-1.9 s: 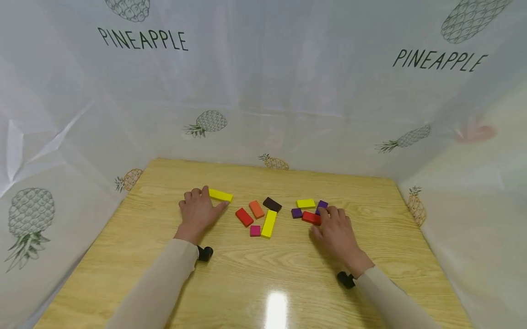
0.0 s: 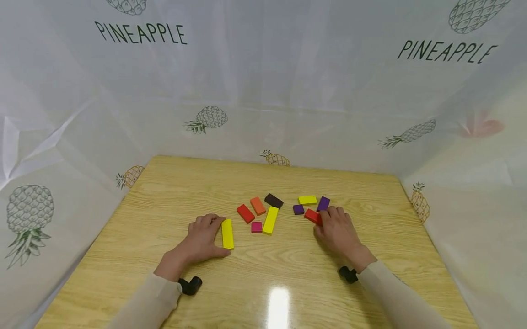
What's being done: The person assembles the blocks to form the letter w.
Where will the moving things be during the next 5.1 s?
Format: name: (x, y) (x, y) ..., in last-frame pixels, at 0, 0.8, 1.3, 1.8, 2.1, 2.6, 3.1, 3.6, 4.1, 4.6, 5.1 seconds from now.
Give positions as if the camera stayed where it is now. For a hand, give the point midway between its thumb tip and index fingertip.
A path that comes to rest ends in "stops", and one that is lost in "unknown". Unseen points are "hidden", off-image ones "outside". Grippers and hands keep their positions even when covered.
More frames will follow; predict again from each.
red rectangular block: (313, 217) (312, 221) (309, 221) (309, 221) (309, 221) (309, 220) (309, 217) (283, 202) (237, 204) (226, 208) (226, 209)
right hand: (324, 226) (322, 233) (320, 234) (316, 224) (314, 224) (315, 224) (314, 220) (288, 205) (239, 206) (227, 211) (228, 211)

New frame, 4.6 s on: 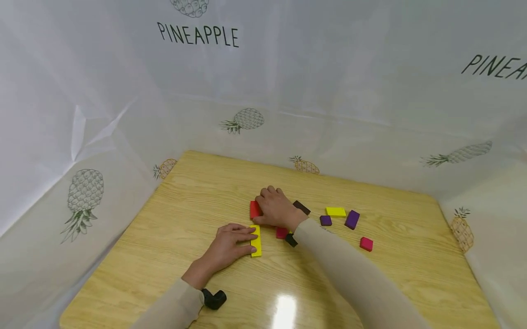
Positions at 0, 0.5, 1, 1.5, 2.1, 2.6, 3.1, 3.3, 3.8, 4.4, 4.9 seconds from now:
magenta square block: (282, 233) (282, 233) (282, 233) (282, 233) (282, 233) (282, 233) (282, 233) (282, 232) (289, 233) (308, 229) (309, 232)
long yellow block: (300, 230) (300, 230) (300, 230) (300, 230) (300, 230) (300, 230) (300, 230) (300, 230) (301, 225) (309, 221) (311, 219)
right hand: (256, 213) (257, 213) (256, 215) (256, 215) (258, 214) (285, 225) (287, 236) (287, 236) (296, 237) (316, 236) (317, 239)

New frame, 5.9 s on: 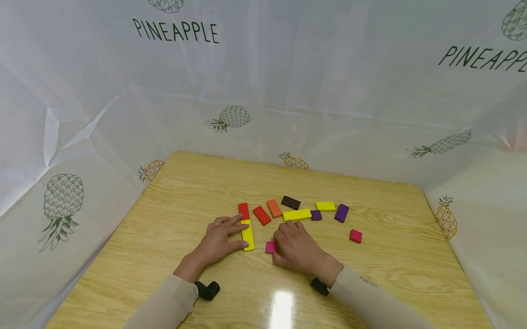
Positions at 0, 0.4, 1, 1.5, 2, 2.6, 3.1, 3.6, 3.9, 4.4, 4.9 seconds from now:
magenta square block: (271, 247) (268, 248) (259, 254) stops
red rectangular block: (262, 215) (262, 215) (262, 215) (262, 215) (262, 215) (262, 215) (261, 217) (264, 218) (264, 218) (265, 218) (275, 235)
right hand: (278, 251) (276, 253) (266, 258) (267, 260) (270, 239) (265, 217) (261, 217) (268, 219) (268, 220) (269, 220) (281, 239)

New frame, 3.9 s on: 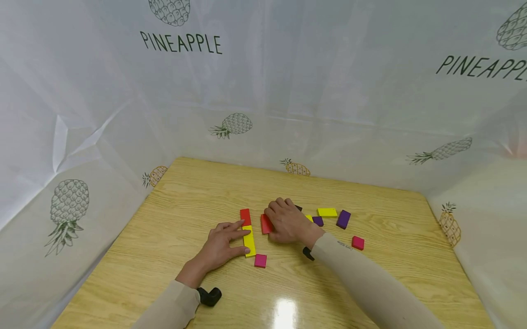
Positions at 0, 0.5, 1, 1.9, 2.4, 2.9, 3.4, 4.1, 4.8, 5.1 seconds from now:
red rectangular block: (266, 224) (267, 223) (277, 240) (274, 248) stops
right hand: (269, 226) (271, 225) (282, 244) (280, 254) (280, 253) (280, 253) (280, 254) (286, 234) (283, 216) (279, 215)

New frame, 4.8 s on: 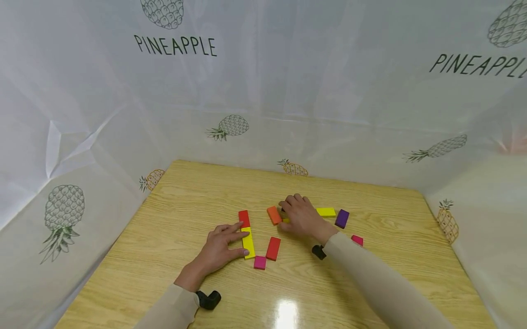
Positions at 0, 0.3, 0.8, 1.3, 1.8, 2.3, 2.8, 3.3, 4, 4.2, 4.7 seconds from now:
orange rectangular block: (274, 216) (274, 216) (274, 215) (274, 217) (272, 220) (286, 221) (279, 225) stops
right hand: (282, 216) (277, 216) (275, 217) (276, 219) (276, 223) (289, 225) (282, 229) stops

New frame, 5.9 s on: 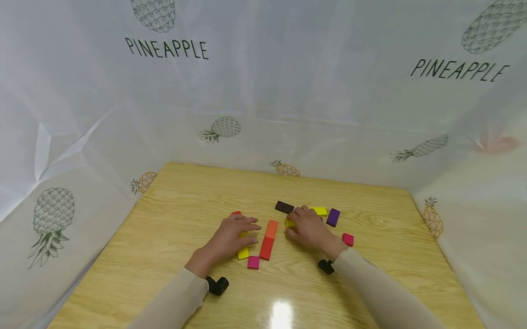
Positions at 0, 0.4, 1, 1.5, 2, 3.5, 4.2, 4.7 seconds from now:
long yellow block: (291, 222) (291, 222) (291, 220) (299, 220) (308, 220) (318, 223) stops
pink square block: (348, 239) (348, 239) (348, 239) (348, 239) (348, 239) (349, 238) (344, 229) (306, 220)
left hand: (259, 238) (273, 244) stops
right hand: (288, 227) (286, 227) (288, 228) (296, 228) (305, 226) (355, 243) (351, 237) (314, 224)

